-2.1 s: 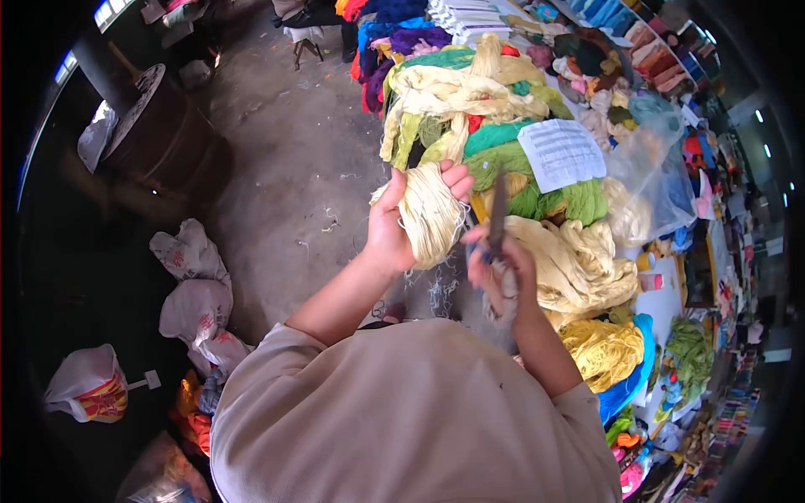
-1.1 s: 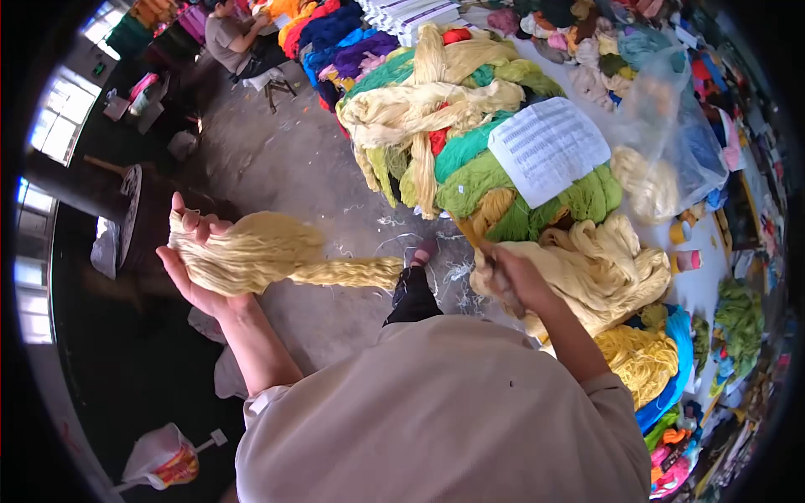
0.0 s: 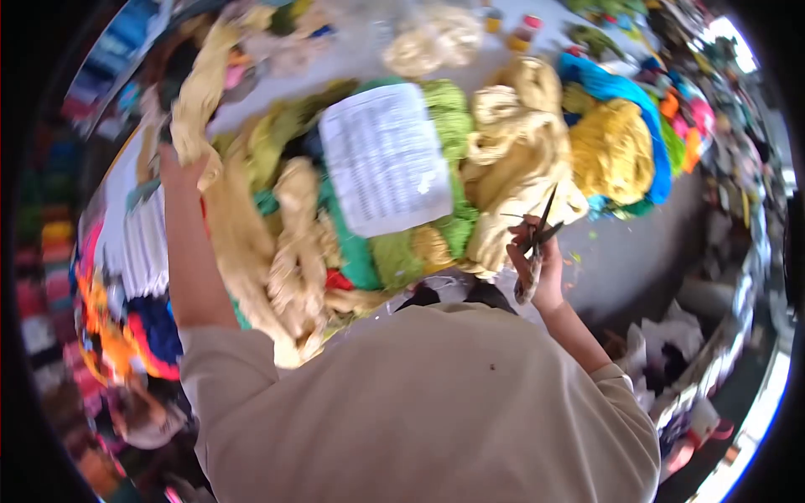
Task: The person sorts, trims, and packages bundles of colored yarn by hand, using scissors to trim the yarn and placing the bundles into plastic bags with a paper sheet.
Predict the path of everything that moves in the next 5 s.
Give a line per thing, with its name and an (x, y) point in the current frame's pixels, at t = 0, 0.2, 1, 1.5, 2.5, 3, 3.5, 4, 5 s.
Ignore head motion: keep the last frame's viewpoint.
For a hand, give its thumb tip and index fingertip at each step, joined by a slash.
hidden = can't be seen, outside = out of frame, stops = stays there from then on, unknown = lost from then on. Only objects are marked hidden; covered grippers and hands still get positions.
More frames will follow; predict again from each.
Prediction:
large metal scissors: (537, 239) (579, 200) (667, 1) hidden (460, 459) outside (536, 382) (516, 454) (479, 477)
pale yellow yarn skein: (208, 157) (236, 216) (242, 251) stops
pale yellow yarn skein: (535, 176) (535, 176) (589, 67) (653, 103) (374, 452) (396, 444) (408, 421) (419, 413) (404, 436)
left hand: (158, 141)/(175, 125) (213, 162)/(221, 158) (562, 236)/(558, 210) (644, 206)/(606, 121) outside/(351, 496) outside/(383, 493) (459, 480)/(419, 479) outside/(357, 489) outside/(382, 484)
right hand: (512, 247)/(528, 217) (571, 188)/(583, 168) outside unknown

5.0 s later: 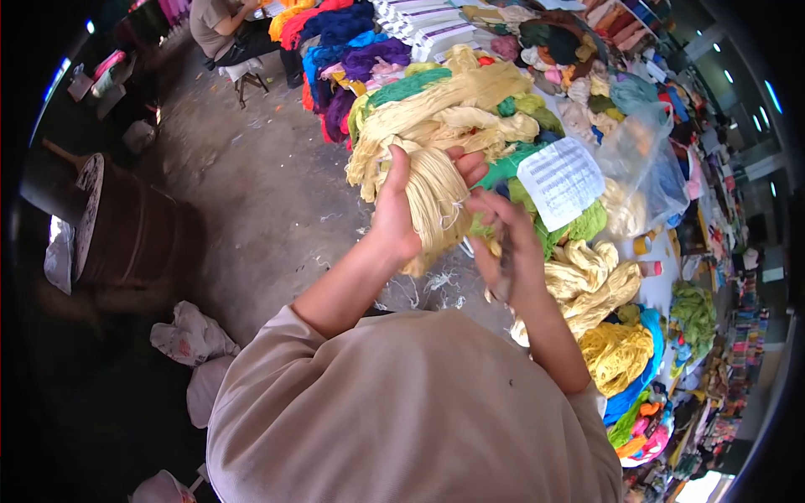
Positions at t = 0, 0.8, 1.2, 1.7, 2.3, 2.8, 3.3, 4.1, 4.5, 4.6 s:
large metal scissors: (506, 245) (548, 264) (527, 252) (476, 214) (460, 262) (463, 241) (469, 228) (468, 243) (469, 240) (467, 235)
pale yellow yarn skein: (434, 201) (455, 219) (426, 200) (436, 196) (435, 171) (432, 189) (445, 195) (439, 191) stops
left hand: (387, 143)/(462, 146) (485, 271)/(501, 202) (349, 139)/(437, 111) (396, 147)/(467, 140) (383, 92)/(402, 84) (370, 135)/(413, 173) (381, 131)/(415, 161) (420, 143)/(439, 183) (426, 158)/(439, 195) (421, 150)/(436, 190)
right hand: (475, 242)/(475, 203) (512, 284)/(540, 224) (512, 263)/(503, 238) (459, 222)/(481, 186) (482, 251)/(438, 254) (443, 265)/(446, 247) (449, 259)/(458, 253) (461, 254)/(450, 262) (464, 241)/(449, 262) (461, 240)/(446, 256)

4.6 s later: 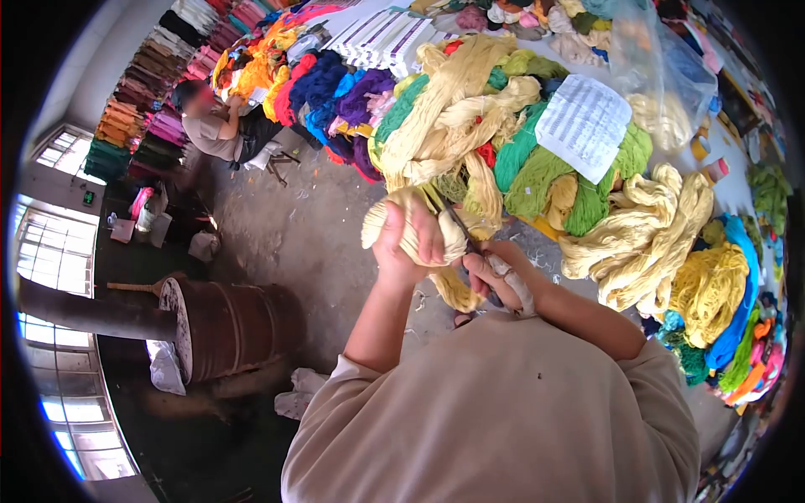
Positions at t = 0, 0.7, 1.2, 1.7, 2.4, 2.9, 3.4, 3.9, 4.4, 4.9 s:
large metal scissors: (473, 248) (484, 234) (464, 240) (455, 268) (528, 225) (538, 249) (484, 282) (481, 285) (504, 241) (495, 238)
pale yellow yarn skein: (415, 230) (425, 225) (445, 248) (432, 227) (447, 225) (404, 222) (412, 227) (411, 232) (440, 249) (466, 264)
left hand: (381, 200)/(417, 224) (369, 186)/(405, 203) (405, 194)/(443, 215) (401, 186)/(436, 200) (514, 272)/(501, 186) (316, 200)/(374, 146) (335, 191)/(387, 154) (346, 197)/(397, 164) (383, 209)/(442, 183) (425, 205)/(491, 194)
right hand: (464, 258)/(465, 273) (482, 240)/(471, 258) (474, 253)/(459, 229) (481, 266)/(459, 250) (493, 293)/(501, 191) (529, 241)/(510, 238) (489, 286)/(470, 291) (486, 285)/(472, 293) (497, 258)/(479, 230) (502, 242)/(480, 216)

